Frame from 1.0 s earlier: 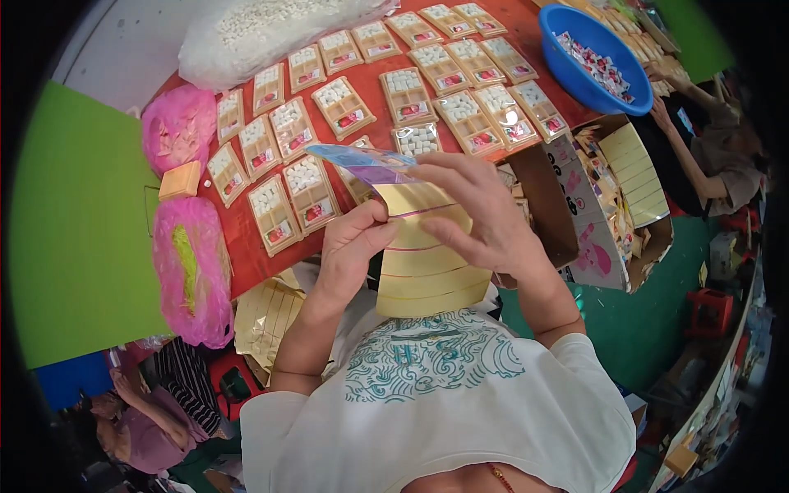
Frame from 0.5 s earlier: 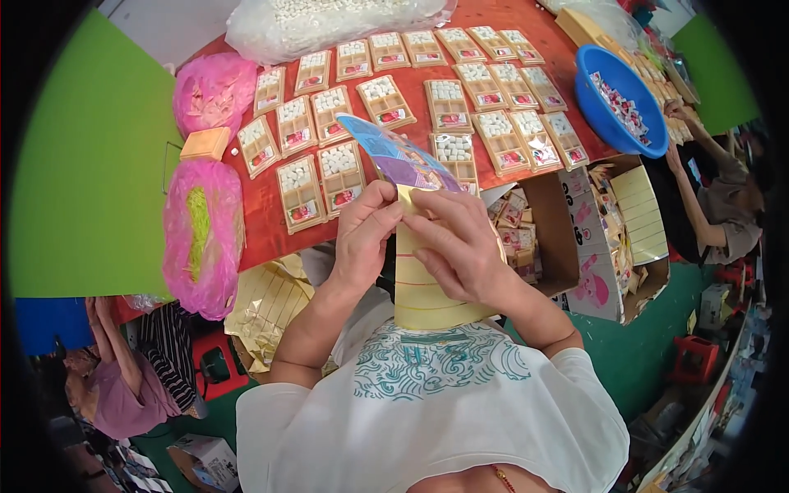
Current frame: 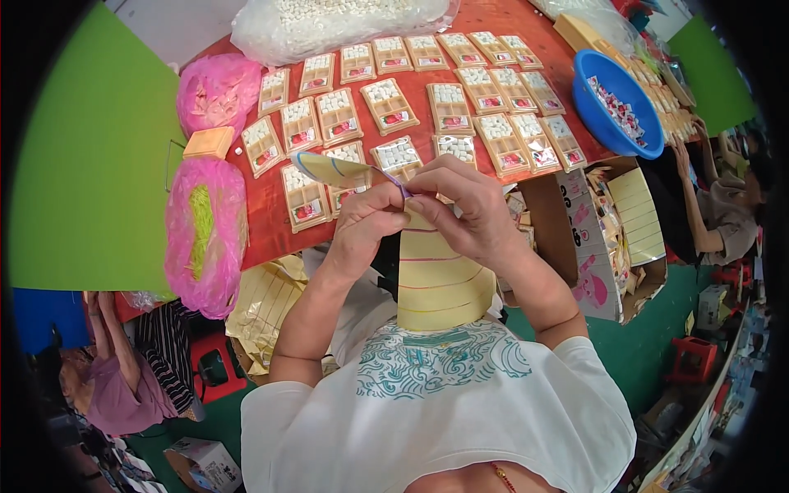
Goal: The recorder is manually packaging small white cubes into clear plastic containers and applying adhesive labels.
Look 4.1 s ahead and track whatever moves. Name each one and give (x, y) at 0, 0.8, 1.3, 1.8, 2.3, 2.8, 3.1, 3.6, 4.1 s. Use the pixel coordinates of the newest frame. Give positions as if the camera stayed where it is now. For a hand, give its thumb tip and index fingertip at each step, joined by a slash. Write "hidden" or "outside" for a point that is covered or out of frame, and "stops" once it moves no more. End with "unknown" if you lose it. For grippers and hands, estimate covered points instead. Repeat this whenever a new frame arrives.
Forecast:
yellow backing sheet with blue labels: (425, 240) (429, 232) (436, 234) (424, 228) (417, 223) (383, 188) (345, 210) (353, 188) (359, 182)
purple adhesive label strip: (397, 186) (381, 163) (378, 165) (374, 166) (379, 172) (510, 229) (536, 232) hidden hidden
left hand: (396, 215)/(404, 214) (388, 187)/(412, 185) (378, 179)/(399, 183) (376, 182)/(385, 186) (376, 190)/(381, 207) (307, 225)/(332, 214) (270, 213)/(290, 185) (286, 211)/(306, 181) (316, 212)/(337, 183)
right hand: (422, 199)/(415, 185) (418, 194)/(397, 163) (401, 180)/(389, 160) (398, 179)/(390, 168) (397, 170)/(393, 163) (552, 222)/(543, 218) (564, 226)/(560, 228) (560, 173)/(555, 172) (557, 195)/(556, 187)

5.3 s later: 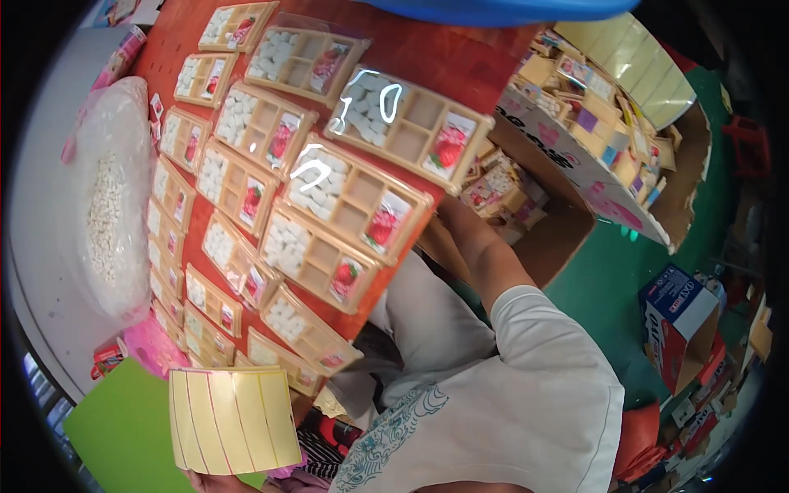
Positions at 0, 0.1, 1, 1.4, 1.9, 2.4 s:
yellow backing sheet with blue labels: (232, 419) (228, 423) (213, 421) (196, 418) (198, 426) (163, 371)
purple adhesive label strip: hidden hidden hidden (489, 200) (511, 249) (501, 248)
left hand: (187, 471)/(175, 450) (189, 479)/(178, 458) (188, 479)/(179, 463) (175, 467)/(168, 453) (180, 461)/(172, 453) (178, 421)/(173, 412)
right hand: (408, 182)/(417, 175) (409, 188)/(417, 181) (465, 206)/(461, 206) (500, 193)/(496, 191) (533, 219)/(528, 222) (513, 228)/(510, 229)

